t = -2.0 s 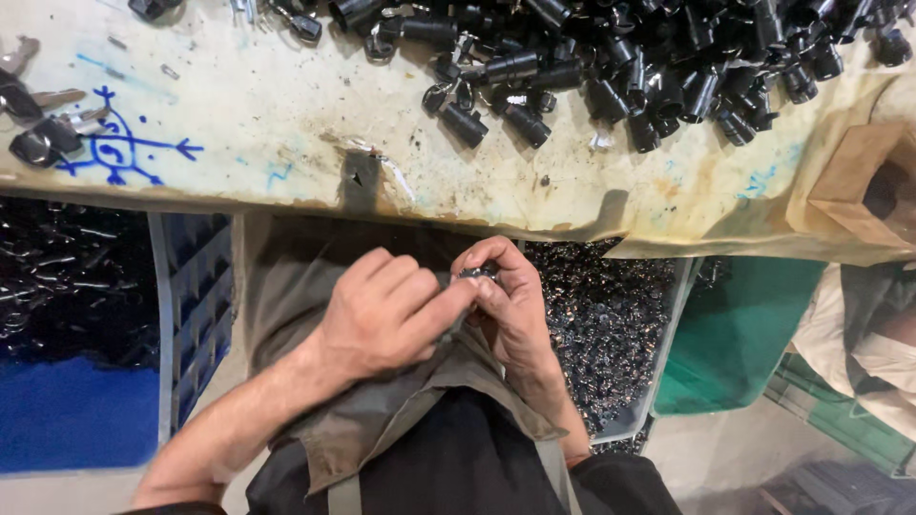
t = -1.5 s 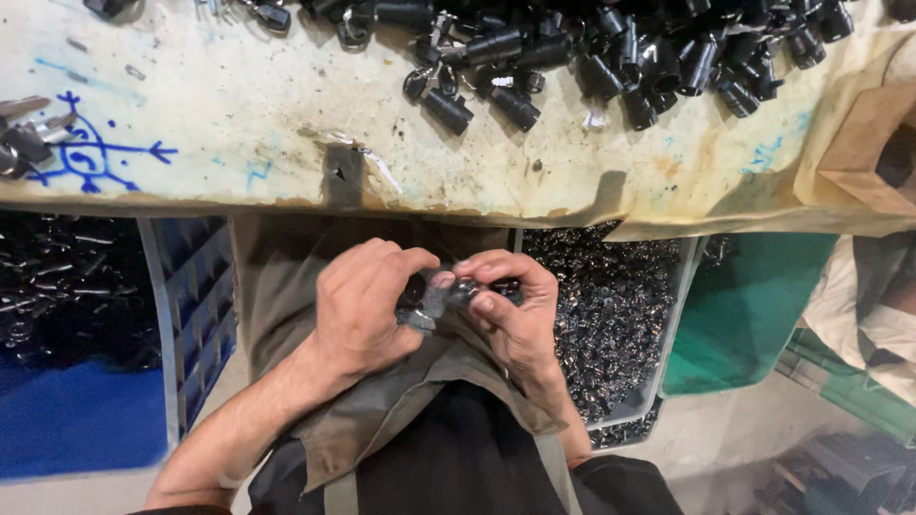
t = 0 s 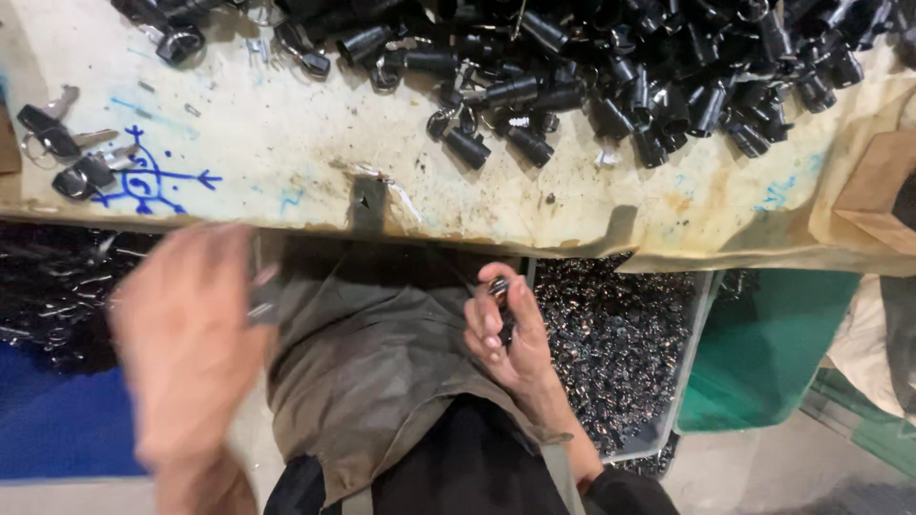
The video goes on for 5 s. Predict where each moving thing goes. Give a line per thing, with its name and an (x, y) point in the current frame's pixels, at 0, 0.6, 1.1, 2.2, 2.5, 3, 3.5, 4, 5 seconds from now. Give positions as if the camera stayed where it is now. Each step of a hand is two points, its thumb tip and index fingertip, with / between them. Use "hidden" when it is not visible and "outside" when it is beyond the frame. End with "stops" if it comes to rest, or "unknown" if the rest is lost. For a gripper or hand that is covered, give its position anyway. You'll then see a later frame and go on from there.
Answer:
black lock barrel with keys: (465, 147) (403, 267) hidden hidden hidden hidden hidden hidden hidden
black lock barrel with keys: hidden hidden hidden (320, 111) (286, 175) hidden hidden hidden hidden
black lock barrel with keys: hidden hidden hidden (382, 130) (382, 130) (382, 130) (382, 130) (405, 106) (456, 333)
small round black switch cap: hidden hidden hidden (496, 292) (505, 296) (456, 342) hidden hidden hidden
small round black switch cap: hidden hidden hidden hidden hidden hidden hidden (512, 297) (511, 328)
left hand: (254, 311)/(251, 234) (452, 278)/(438, 235) (439, 370)/(503, 262) (295, 146)/(314, 82) (234, 142)/(289, 173) (449, 377)/(473, 275) (312, 360)/(325, 262) (398, 131)/(398, 94) (468, 360)/(482, 291)
right hand: (526, 277)/(487, 263) (529, 313)/(522, 293) (466, 344)/(474, 327) (521, 299)/(511, 277) (534, 300)/(524, 282) (465, 344)/(479, 340) (484, 310)/(482, 284) (531, 306)/(516, 283) (518, 335)/(526, 322)

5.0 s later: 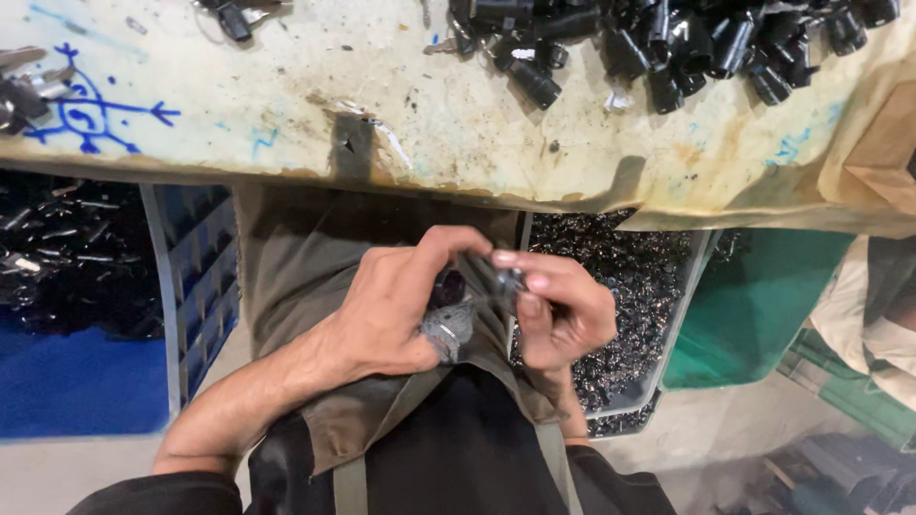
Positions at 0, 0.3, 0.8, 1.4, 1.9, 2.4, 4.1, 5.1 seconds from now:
black lock barrel with keys: outside outside outside (211, 65) (429, 276) (448, 292) hidden hidden
black lock barrel with keys: hidden hidden hidden hidden hidden hidden outside (400, 232)
small round black switch cap: hidden hidden (529, 207) (498, 251) (492, 277) (497, 292) hidden hidden
handful of small black switch caps: hidden hidden hidden hidden hidden hidden (582, 267) (602, 297)
left hand: (460, 316)/(477, 242) (435, 339)/(489, 218) (164, 279)/(77, 195) (309, 121)/(279, 74) (485, 294)/(468, 269) (465, 317)/(485, 246) outside (434, 258)/(423, 223)
right hand: (515, 289)/(524, 275) (451, 308)/(460, 291) (548, 223)/(534, 196) (533, 249)/(495, 222) (510, 298)/(495, 259) (507, 298)/(510, 284) (572, 246)/(583, 235) (631, 288)/(632, 265)

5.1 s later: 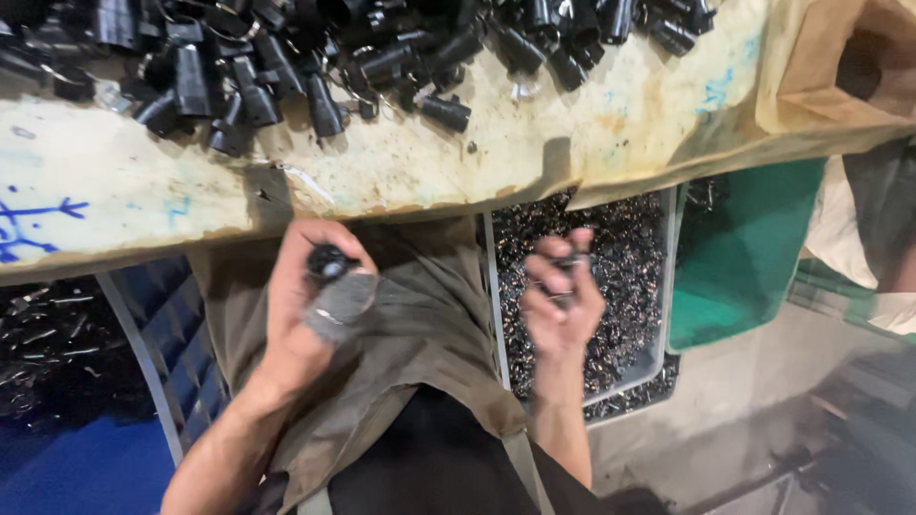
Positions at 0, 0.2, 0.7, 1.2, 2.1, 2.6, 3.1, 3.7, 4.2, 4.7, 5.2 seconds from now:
black lock barrel with keys: (328, 265) (392, 316) (382, 307) (393, 323) hidden hidden hidden hidden hidden hidden hidden
handful of small black switch caps: (564, 279) (483, 291) (483, 319) hidden hidden hidden (422, 279) (438, 276) (451, 268) (451, 259) (451, 251)
left hand: (367, 282)/(351, 251) (430, 312)/(413, 290) (430, 321)/(415, 306) (421, 337)/(414, 269) (409, 383)/(417, 257) (364, 384)/(391, 256) (182, 142)/(152, 72) (60, 33)/(22, 33) (412, 295)/(383, 280) (383, 343)/(408, 227) (136, 318)/(32, 253)
right hand: (589, 264)/(585, 241) (510, 276)/(487, 266) (447, 323)/(451, 305) (453, 343)/(458, 327) (412, 354)/(420, 339) (398, 345)/(389, 334) (432, 274)/(420, 246) (452, 251)/(433, 237) (427, 272)/(422, 258) (399, 323)/(392, 313) (472, 217)/(433, 205)

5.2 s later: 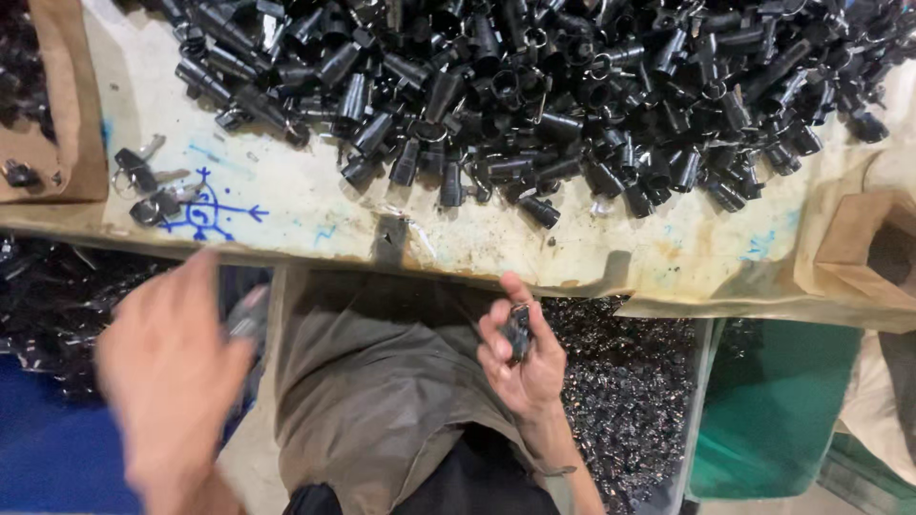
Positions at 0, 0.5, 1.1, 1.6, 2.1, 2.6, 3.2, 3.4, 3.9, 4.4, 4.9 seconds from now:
black lock barrel with keys: hidden (275, 108) (459, 364) hidden hidden hidden hidden hidden hidden hidden hidden
black lock barrel with keys: hidden hidden hidden hidden hidden (237, 101) (456, 376) hidden hidden hidden hidden
handful of small black switch caps: (517, 329) (507, 342) hidden hidden (525, 317) (511, 350) (496, 350) (491, 349) (479, 348) (503, 339) hidden
left hand: (258, 317)/(219, 247) (325, 149)/(303, 114) (468, 393)/(484, 301) (453, 411)/(499, 304) (222, 346)/(189, 286) (235, 138)/(234, 106) (453, 407)/(488, 313) (439, 418)/(497, 314) (179, 236)/(145, 188) (327, 228)/(302, 204) (463, 409)/(493, 309)
right hand: (542, 305)/(510, 287) (533, 325)/(515, 306) (461, 388)/(480, 362) (470, 377)/(478, 366) (541, 305)/(523, 284) (529, 343)/(522, 317) (466, 381)/(474, 371) (460, 390)/(463, 372) (492, 319)/(473, 323) (520, 348)/(518, 331) (475, 400)/(478, 386)

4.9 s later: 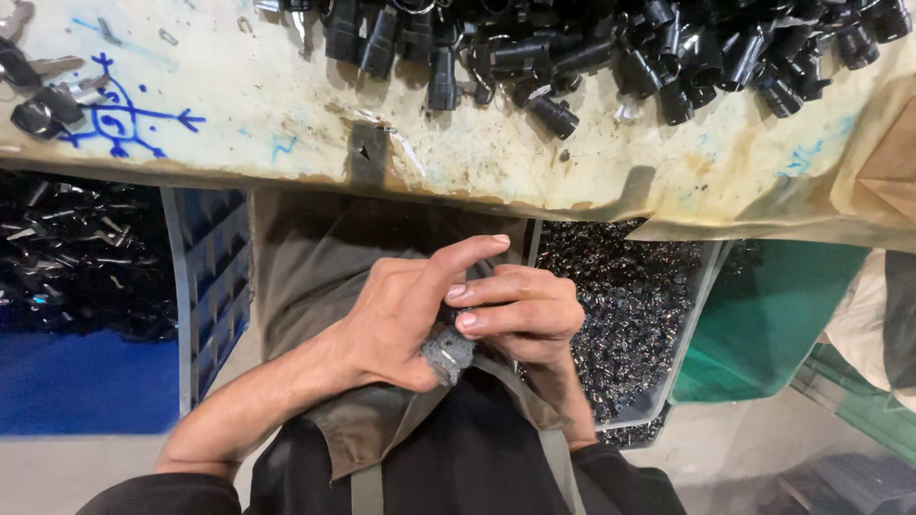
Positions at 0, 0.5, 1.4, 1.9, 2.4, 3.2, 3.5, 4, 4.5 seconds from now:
black lock barrel with keys: hidden hidden hidden (352, 175) (457, 298) hidden hidden hidden hidden
black lock barrel with keys: hidden hidden hidden (360, 30) (360, 30) (360, 30) (360, 30) (337, 10) (370, 287)
handful of small black switch caps: hidden hidden (530, 261) (544, 251) hidden hidden (519, 244) (530, 258) (521, 257)
left hand: (458, 343)/(494, 234) (449, 360)/(508, 240) (313, 47)/outside (386, 220)/(390, 180) (471, 320)/(512, 216) (412, 340)/(469, 226) (175, 315)/(104, 225) (357, 51)/outside (332, 255)/(388, 266)
right hand: (472, 333)/(475, 319) (472, 331)/(480, 316) (561, 255)/(530, 241) (565, 260)/(543, 221) (472, 312)/(491, 294) (442, 324)/(431, 312) (518, 237)/(512, 201) (547, 259)/(531, 224) (546, 259)/(532, 235)

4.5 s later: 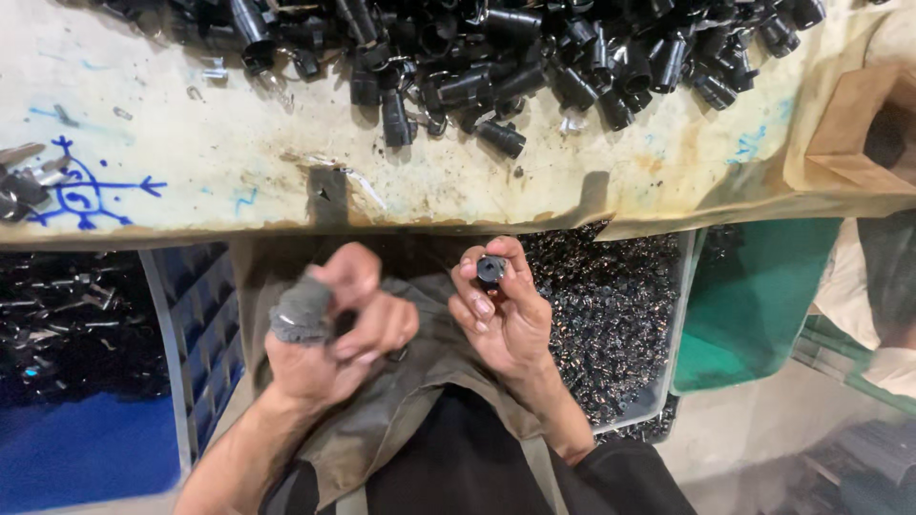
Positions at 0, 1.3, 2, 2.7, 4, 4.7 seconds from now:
handful of small black switch caps: (490, 272) hidden (488, 258) (512, 299) hidden hidden
left hand: (302, 296)/(360, 298) (426, 354)/(418, 239) (172, 348)/(122, 263) (449, 283)/(422, 244) (194, 312)/(113, 233) unknown
right hand: (513, 271)/(497, 250) (439, 335)/(449, 323) (508, 256)/(483, 231) (543, 299)/(528, 280) (616, 247)/(637, 233) (568, 248)/(585, 232)

